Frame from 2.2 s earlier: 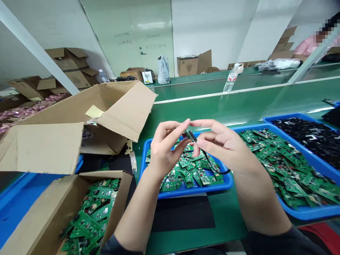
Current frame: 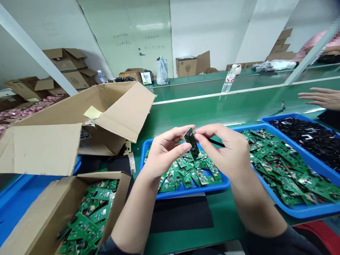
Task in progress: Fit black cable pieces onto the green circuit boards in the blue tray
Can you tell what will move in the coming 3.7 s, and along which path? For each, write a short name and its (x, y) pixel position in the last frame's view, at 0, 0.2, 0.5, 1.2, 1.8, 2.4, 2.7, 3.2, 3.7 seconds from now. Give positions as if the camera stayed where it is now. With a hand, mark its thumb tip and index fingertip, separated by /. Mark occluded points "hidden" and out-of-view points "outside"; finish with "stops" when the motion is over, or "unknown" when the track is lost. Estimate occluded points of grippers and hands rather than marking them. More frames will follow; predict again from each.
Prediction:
small green circuit board: (192, 144) (192, 145) (191, 147) (189, 155) (181, 134) (183, 134) (183, 135) stops
short black cable: (215, 142) (216, 142) (217, 141) (209, 140) (193, 124) (198, 135) (201, 142) (208, 156) (208, 159)
left hand: (193, 147)/(193, 128) (193, 149)/(193, 128) (192, 148)/(195, 132) (192, 155)/(194, 148) (180, 137)/(184, 130) (184, 140)/(193, 138) (185, 141)/(192, 139) (185, 140)/(191, 138) (188, 142)/(192, 137)
right hand: (199, 135)/(195, 139) (200, 134)/(196, 139) (201, 132)/(195, 136) (201, 137)/(190, 137) (247, 125)/(256, 105) (202, 139)/(193, 138) (196, 142)/(188, 137) (192, 142)/(188, 138) (192, 141)/(189, 139)

